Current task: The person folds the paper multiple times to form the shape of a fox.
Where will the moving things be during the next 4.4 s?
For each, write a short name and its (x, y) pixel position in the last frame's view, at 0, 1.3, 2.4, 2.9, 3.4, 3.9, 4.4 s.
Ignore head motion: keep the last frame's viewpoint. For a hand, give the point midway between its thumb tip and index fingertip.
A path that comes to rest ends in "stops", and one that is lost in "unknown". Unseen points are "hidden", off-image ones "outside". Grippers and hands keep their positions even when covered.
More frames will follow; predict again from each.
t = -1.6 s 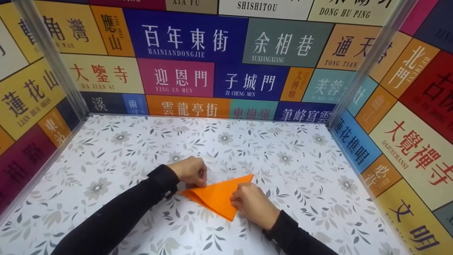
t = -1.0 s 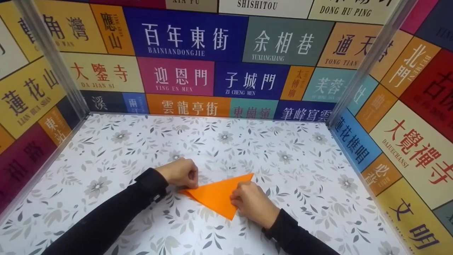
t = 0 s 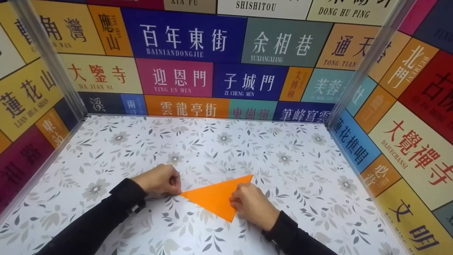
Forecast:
left hand: (184, 188) (193, 186) (217, 189) (214, 188) (211, 186) (210, 184) (213, 177)
right hand: (235, 199) (235, 199) (234, 198) (235, 199) (235, 198) (233, 197) (232, 169)

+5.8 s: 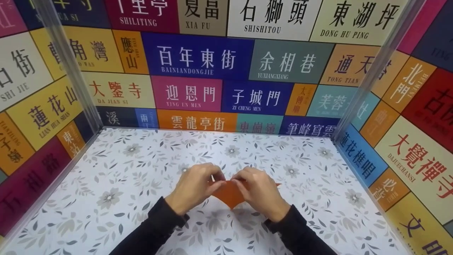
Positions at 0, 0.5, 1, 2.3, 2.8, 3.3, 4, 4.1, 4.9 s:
orange folded paper: (230, 193) (229, 193) (230, 193) (225, 194) (223, 186) (223, 185) (217, 174) (215, 173) (222, 181)
left hand: (228, 178) (231, 179) (231, 180) (230, 179) (223, 174) (222, 173) (210, 163) (209, 162) (220, 171)
right hand: (238, 177) (236, 179) (235, 179) (233, 180) (241, 173) (242, 172) (266, 159) (270, 156) (254, 162)

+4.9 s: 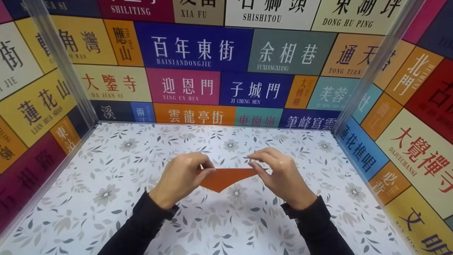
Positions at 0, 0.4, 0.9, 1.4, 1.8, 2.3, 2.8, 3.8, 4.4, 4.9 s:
orange folded paper: (220, 177) (223, 181) (225, 182) (228, 181) (229, 183) (229, 187) (226, 190) (242, 172) (246, 168) (246, 169)
left hand: (218, 167) (222, 170) (225, 171) (225, 171) (228, 174) (232, 176) (229, 178) (207, 161) (202, 157) (203, 153)
right hand: (253, 158) (245, 167) (241, 171) (240, 171) (239, 172) (237, 176) (238, 179) (261, 163) (267, 159) (265, 160)

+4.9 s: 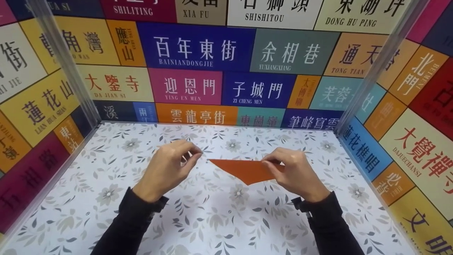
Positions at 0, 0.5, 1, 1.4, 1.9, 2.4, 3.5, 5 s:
orange folded paper: (248, 169) (242, 175) (236, 186) (232, 193) (231, 196) (229, 198) (233, 196) (233, 194)
left hand: (205, 153) (213, 158) (226, 168) (227, 174) (226, 178) (221, 178) (231, 193) (228, 193)
right hand: (267, 160) (260, 165) (251, 171) (245, 175) (246, 179) (244, 190) (245, 201) (241, 208)

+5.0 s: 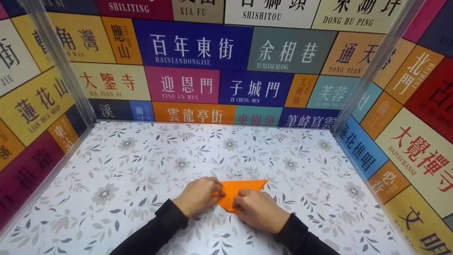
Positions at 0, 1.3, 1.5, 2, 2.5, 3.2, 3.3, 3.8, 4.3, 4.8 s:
right hand: (239, 207) (237, 204) (238, 203) (237, 202) (239, 199) (239, 196) (240, 195) (239, 187) (237, 181) (236, 179)

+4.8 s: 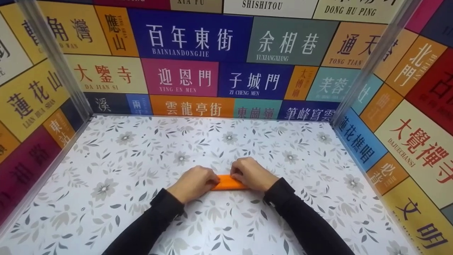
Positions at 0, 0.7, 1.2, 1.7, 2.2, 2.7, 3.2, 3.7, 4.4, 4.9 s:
left hand: (222, 180) (221, 180) (221, 180) (222, 179) (228, 179) (231, 185) stops

